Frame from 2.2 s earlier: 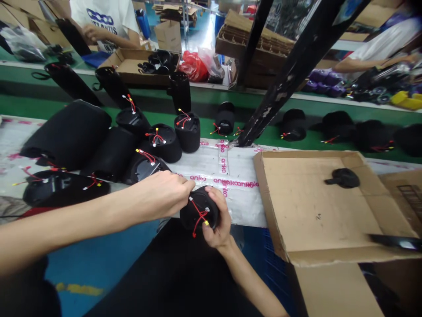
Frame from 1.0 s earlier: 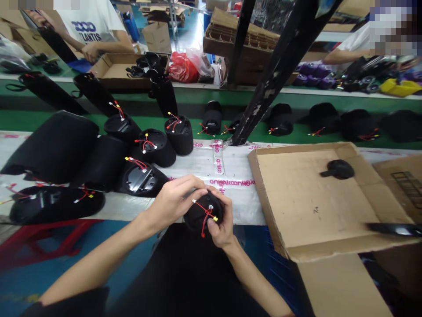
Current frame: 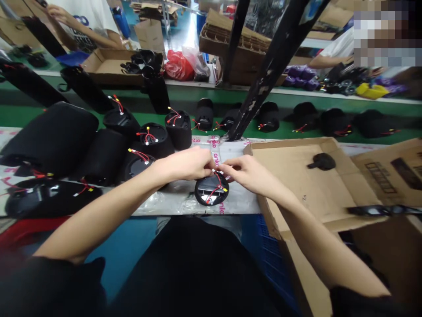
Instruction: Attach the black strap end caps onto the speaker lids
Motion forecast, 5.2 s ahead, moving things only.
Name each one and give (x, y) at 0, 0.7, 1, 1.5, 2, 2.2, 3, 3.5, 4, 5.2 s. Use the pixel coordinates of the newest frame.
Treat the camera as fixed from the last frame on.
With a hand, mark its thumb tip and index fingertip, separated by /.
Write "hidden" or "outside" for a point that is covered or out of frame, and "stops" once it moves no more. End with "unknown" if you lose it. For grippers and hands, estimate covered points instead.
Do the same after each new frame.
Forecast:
black end cap with strap: (323, 161) (323, 161) (323, 161) (323, 161) (323, 161) (323, 161) (303, 173) (289, 181) (289, 181) (283, 181)
left hand: (209, 174)/(211, 180) (207, 172)/(209, 178) (208, 174)/(210, 178) (211, 172)/(213, 179) (205, 173)/(195, 184) (200, 177)/(196, 179) (199, 175)/(196, 177) (212, 202)/(210, 173) (210, 203)/(202, 164) (207, 196)/(199, 193)
right hand: (222, 168)/(222, 179) (218, 173)/(221, 178) (220, 179)/(223, 182) (224, 182)/(223, 184) (222, 185)/(223, 183) (220, 185)/(222, 183) unknown

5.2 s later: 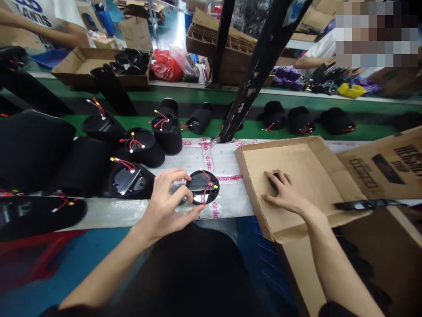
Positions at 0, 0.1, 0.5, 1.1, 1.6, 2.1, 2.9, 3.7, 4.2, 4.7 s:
black end cap with strap: (274, 181) (279, 182) (236, 186) (232, 177) (234, 184) (226, 188) (224, 185) (224, 182) (207, 189) (201, 186)
left hand: (197, 204)/(189, 202) (205, 206)/(198, 192) (210, 185)/(208, 186) (215, 186)/(219, 185) (214, 182)/(215, 182) (209, 186)/(211, 183) (206, 185)/(211, 184) (209, 187)/(211, 186) (199, 191)/(207, 181) (194, 183)/(201, 170)
right hand: (266, 192)/(269, 171) (271, 188)/(270, 171) (246, 195)/(232, 177) (240, 178)/(224, 168) (245, 180)/(222, 173) (222, 198)/(220, 169) (231, 190)/(220, 171) (228, 199)/(222, 166) (204, 215)/(203, 166) (199, 215)/(198, 169)

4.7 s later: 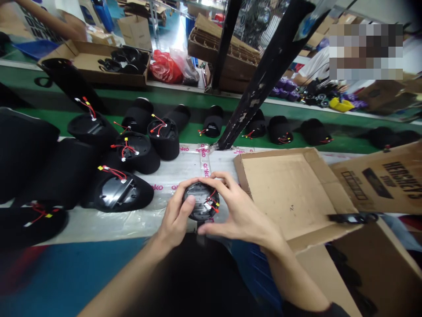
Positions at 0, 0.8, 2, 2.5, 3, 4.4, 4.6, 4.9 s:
black cylindrical speaker with wires: (200, 204) (204, 203) (205, 188) (164, 64) hidden (136, 91) stops
black end cap with strap: (201, 202) (206, 201) (205, 185) (160, 30) hidden (126, 55) stops
black cylindrical speaker with wires: (137, 114) (137, 114) (137, 114) (127, 107) (14, 62) (195, 193) (203, 190) (198, 189)
left hand: (193, 196)/(200, 181) (182, 201)/(192, 186) (116, 69)/(96, 72) (132, 110)/(118, 101) (21, 72)/outside unknown
right hand: (198, 233)/(198, 182) (217, 201)/(213, 187) (197, 200)/(210, 173) (160, 88)/(171, 69) unknown

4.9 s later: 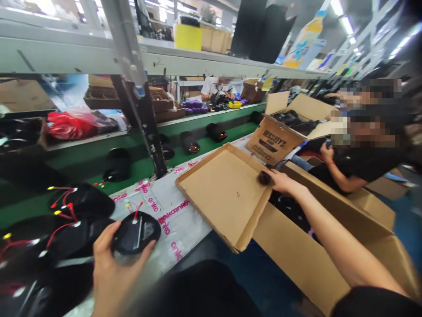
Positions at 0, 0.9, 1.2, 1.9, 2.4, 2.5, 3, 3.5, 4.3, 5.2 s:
black cylindrical speaker with wires: (136, 234) (148, 232) (149, 235) (154, 230) (149, 232) (149, 233) (151, 232) (145, 233) (155, 227) (154, 227)
black end cap with strap: (265, 178) (211, 228) (178, 241) (178, 217) (178, 217) (178, 217) (178, 217) (178, 217) (178, 217) (181, 214)
left hand: (152, 239)/(119, 219) (131, 215)/(150, 214) (144, 213)/(144, 231) (152, 221)/(156, 210) (144, 218)/(148, 220) (140, 215)/(139, 230) (136, 212)/(141, 214) (148, 247)/(132, 211) (151, 235)/(140, 218) (162, 218)/(161, 219)
right hand: (273, 187)/(260, 173) (216, 222)/(206, 211) (176, 251)/(173, 228) (162, 204)/(161, 209) (154, 215)/(157, 210) (153, 215)/(157, 210) (157, 209)/(160, 213) (162, 206)/(159, 198) (161, 231)/(170, 207) (186, 219)/(170, 205)

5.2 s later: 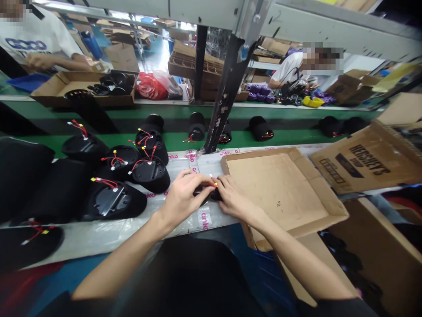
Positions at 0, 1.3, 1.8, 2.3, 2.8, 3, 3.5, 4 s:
black cylindrical speaker with wires: (205, 191) (202, 189) (201, 193) (200, 191) (201, 190) (201, 189) (201, 188) (194, 191)
black end cap with strap: (219, 192) hidden (234, 188) (233, 188) (231, 187) (230, 185) (225, 185) (195, 188)
left hand: (213, 187)/(212, 187) (214, 187)/(216, 187) (211, 188)/(215, 191) (211, 186)/(214, 188) (214, 186)/(218, 186) (213, 185)/(217, 184) (212, 186)/(212, 183) (182, 179)/(192, 172)

